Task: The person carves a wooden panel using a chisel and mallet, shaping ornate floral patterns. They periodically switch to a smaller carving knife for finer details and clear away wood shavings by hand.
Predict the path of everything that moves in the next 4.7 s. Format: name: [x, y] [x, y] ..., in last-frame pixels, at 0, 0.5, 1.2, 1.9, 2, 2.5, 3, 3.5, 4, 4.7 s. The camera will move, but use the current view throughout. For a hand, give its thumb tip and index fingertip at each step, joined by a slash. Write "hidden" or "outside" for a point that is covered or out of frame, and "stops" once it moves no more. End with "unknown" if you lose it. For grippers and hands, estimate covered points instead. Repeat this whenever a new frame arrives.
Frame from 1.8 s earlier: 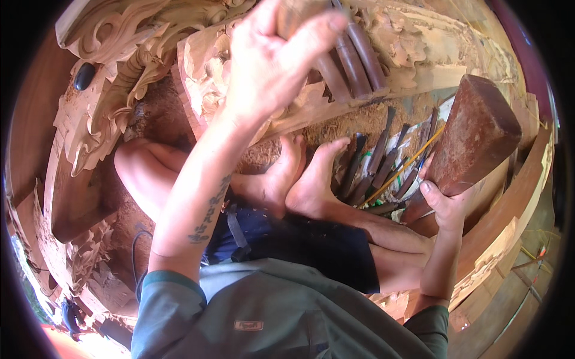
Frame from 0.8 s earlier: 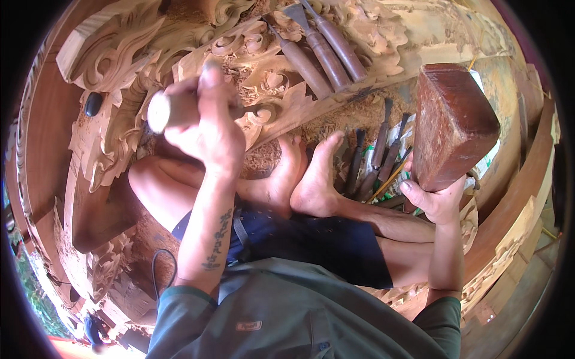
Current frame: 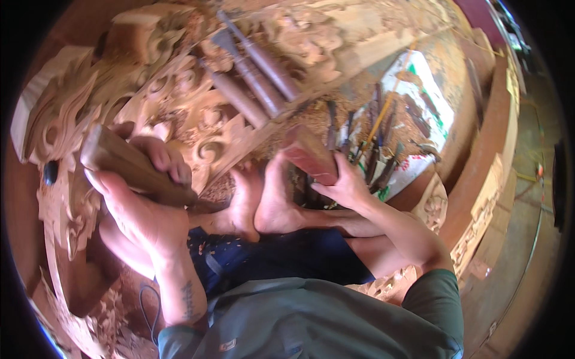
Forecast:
reddish wooden block mallet: [311, 157] [299, 158] [302, 164] stops
chisel with pale-ended wooden handle: [148, 175] [309, 215] [361, 183] [361, 183] [361, 183] [361, 183] [361, 183] [361, 183] hidden hidden
dark-handled carving gouge: hidden hidden hidden [389, 124] [389, 121] [425, 102] [414, 129] [402, 129] hidden hidden
narrow chisel with brown handle: hidden hidden hidden hidden hidden hidden hidden hidden [400, 153] [301, 168]
left hand: [101, 168]/[133, 130] [339, 250]/[356, 238] outside/[419, 356] [356, 266]/[369, 275] [342, 254]/[353, 264] [353, 235]/[357, 235] [296, 226]/[290, 223] [279, 210]/[272, 219] [317, 228]/[313, 209] [354, 201]/[365, 159]
right hand: [313, 185]/[331, 153] [311, 167]/[317, 157] [358, 164]/[364, 174] [379, 128]/[380, 128] [377, 126]/[379, 127] [409, 113]/[407, 117] [400, 136]/[404, 142] [365, 145]/[372, 149] [403, 137]/[397, 127] [237, 161]/[237, 134]

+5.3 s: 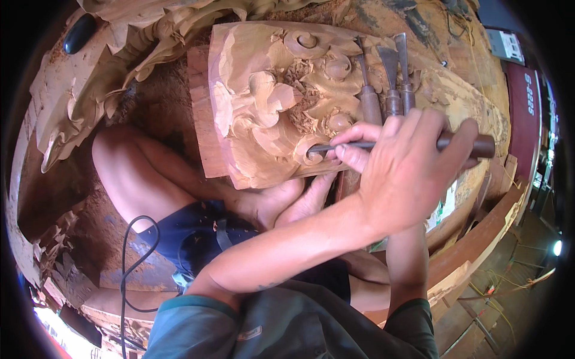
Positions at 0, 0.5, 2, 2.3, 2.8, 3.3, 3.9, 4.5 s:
narrow chisel with brown handle: [404, 144] [406, 160] [408, 179] [342, 237] [321, 216] [315, 223] [318, 234] [363, 184]
left hand: [457, 158]/[464, 128] [452, 181]/[464, 155] [453, 218]/[453, 197] [354, 289]/[365, 278] [331, 265]/[334, 255] [323, 284]/[325, 267] [348, 298]/[361, 274] [408, 216]/[418, 184]
right hand: [335, 141]/[333, 130] [347, 148]/[346, 141] [362, 157]/[360, 154] [334, 193]/[342, 186] [313, 181]/[321, 174] [312, 184]/[321, 179] [289, 206]/[297, 187] [308, 155]/[305, 146]

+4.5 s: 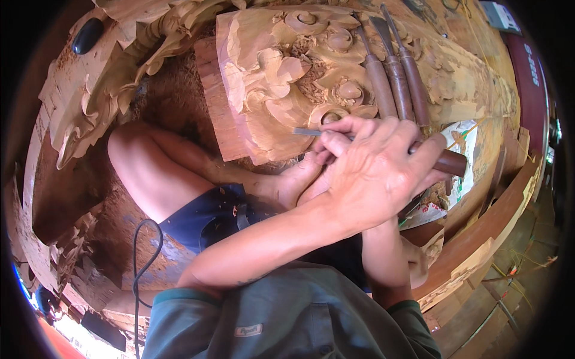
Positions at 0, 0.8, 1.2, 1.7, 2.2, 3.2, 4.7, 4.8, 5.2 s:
narrow chisel with brown handle: [382, 147] [394, 135] [387, 130] [238, 187] [229, 153] [225, 159] [238, 171] stops
left hand: [430, 176]/[435, 142] [445, 159]/[444, 120] [445, 154]/[444, 112] [144, 234]/[233, 194] [159, 162]/[190, 147] [161, 157]/[194, 177] [179, 172]/[210, 176] [177, 175]/[209, 179] [191, 189]/[220, 183]
right hand: [325, 124]/[322, 117] [326, 128]/[329, 116] [315, 129]/[320, 114] [292, 159]/[302, 145] [265, 145]/[270, 129] [264, 146]/[268, 136] [262, 161]/[270, 155] [263, 166]/[273, 161] [263, 160]/[270, 157]

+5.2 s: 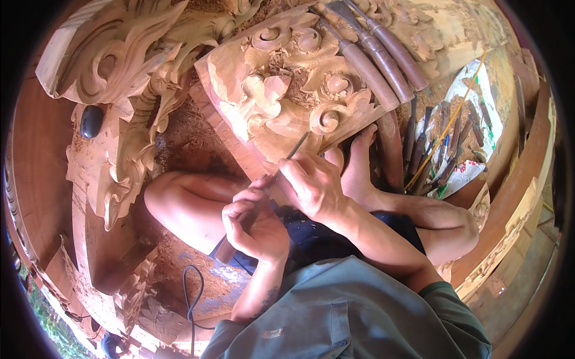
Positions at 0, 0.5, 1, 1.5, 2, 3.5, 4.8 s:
narrow chisel with brown handle: [262, 195] [262, 187] [278, 230] [379, 187] [385, 180] [370, 187] [316, 70]
left hand: [226, 220]/[250, 207] [234, 199]/[251, 191] [237, 236]/[284, 224] [414, 229]/[419, 218] [423, 218]/[425, 211] [424, 225]/[399, 217] [367, 50]/[342, 76]
right hand: [282, 175]/[286, 171] [284, 167]/[288, 161] [329, 194]/[327, 183] [341, 170]/[345, 150] [345, 160]/[347, 146] [333, 154]/[334, 144] [314, 120]/[317, 106]

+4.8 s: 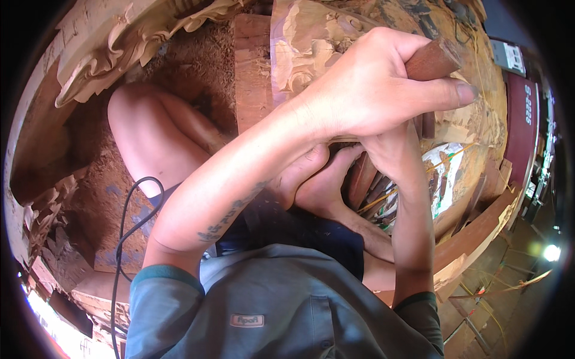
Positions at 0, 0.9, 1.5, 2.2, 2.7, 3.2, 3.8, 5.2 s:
narrow chisel with brown handle: [400, 79] [392, 178] [388, 180] [406, 200] [388, 182] [380, 173] [384, 171] [369, 178]
left hand: [468, 101]/[431, 98] [417, 240]/[439, 213] [415, 245]/[430, 205] [414, 256]/[435, 232] [405, 234]/[418, 214] [395, 214]/[409, 195] [400, 212]/[409, 199] [370, 236]/[380, 215]
right hand: [351, 111]/[356, 102] [371, 152]/[365, 141] [348, 150]/[350, 141] [377, 169]/[377, 160] [370, 151]/[372, 143] [358, 155]/[358, 137] [368, 157]/[362, 131] [352, 140]/[366, 138]

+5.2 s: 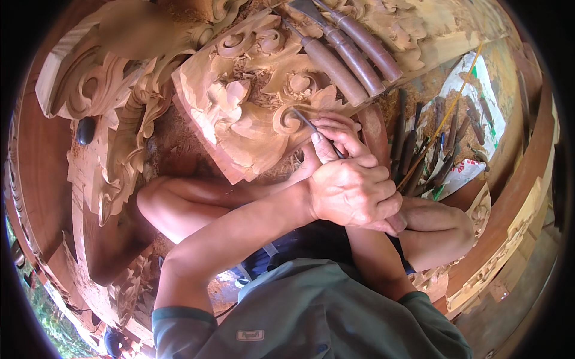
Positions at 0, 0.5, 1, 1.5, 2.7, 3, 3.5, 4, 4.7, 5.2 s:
narrow chisel with brown handle: [349, 167] [364, 179] [287, 185] [287, 188] [287, 185] [285, 189] [292, 184] [311, 198] [335, 192] [343, 179]
left hand: [384, 225]/[385, 199] [391, 258]/[395, 225] [303, 313]/[293, 251] [311, 268]/[286, 247] [313, 267]/[288, 245] [316, 266]/[297, 247] [318, 278]/[293, 247] [352, 285]/[347, 251] [353, 255]/[351, 238] [368, 245]/[366, 229]
right hand: [307, 141]/[322, 129] [350, 198]/[344, 151] [281, 142]/[299, 131] [280, 141]/[292, 133] [284, 140]/[294, 132] [282, 141]/[289, 133] [291, 142]/[300, 131] [287, 150]/[295, 138] [312, 147]/[318, 145] [314, 135]/[319, 133]

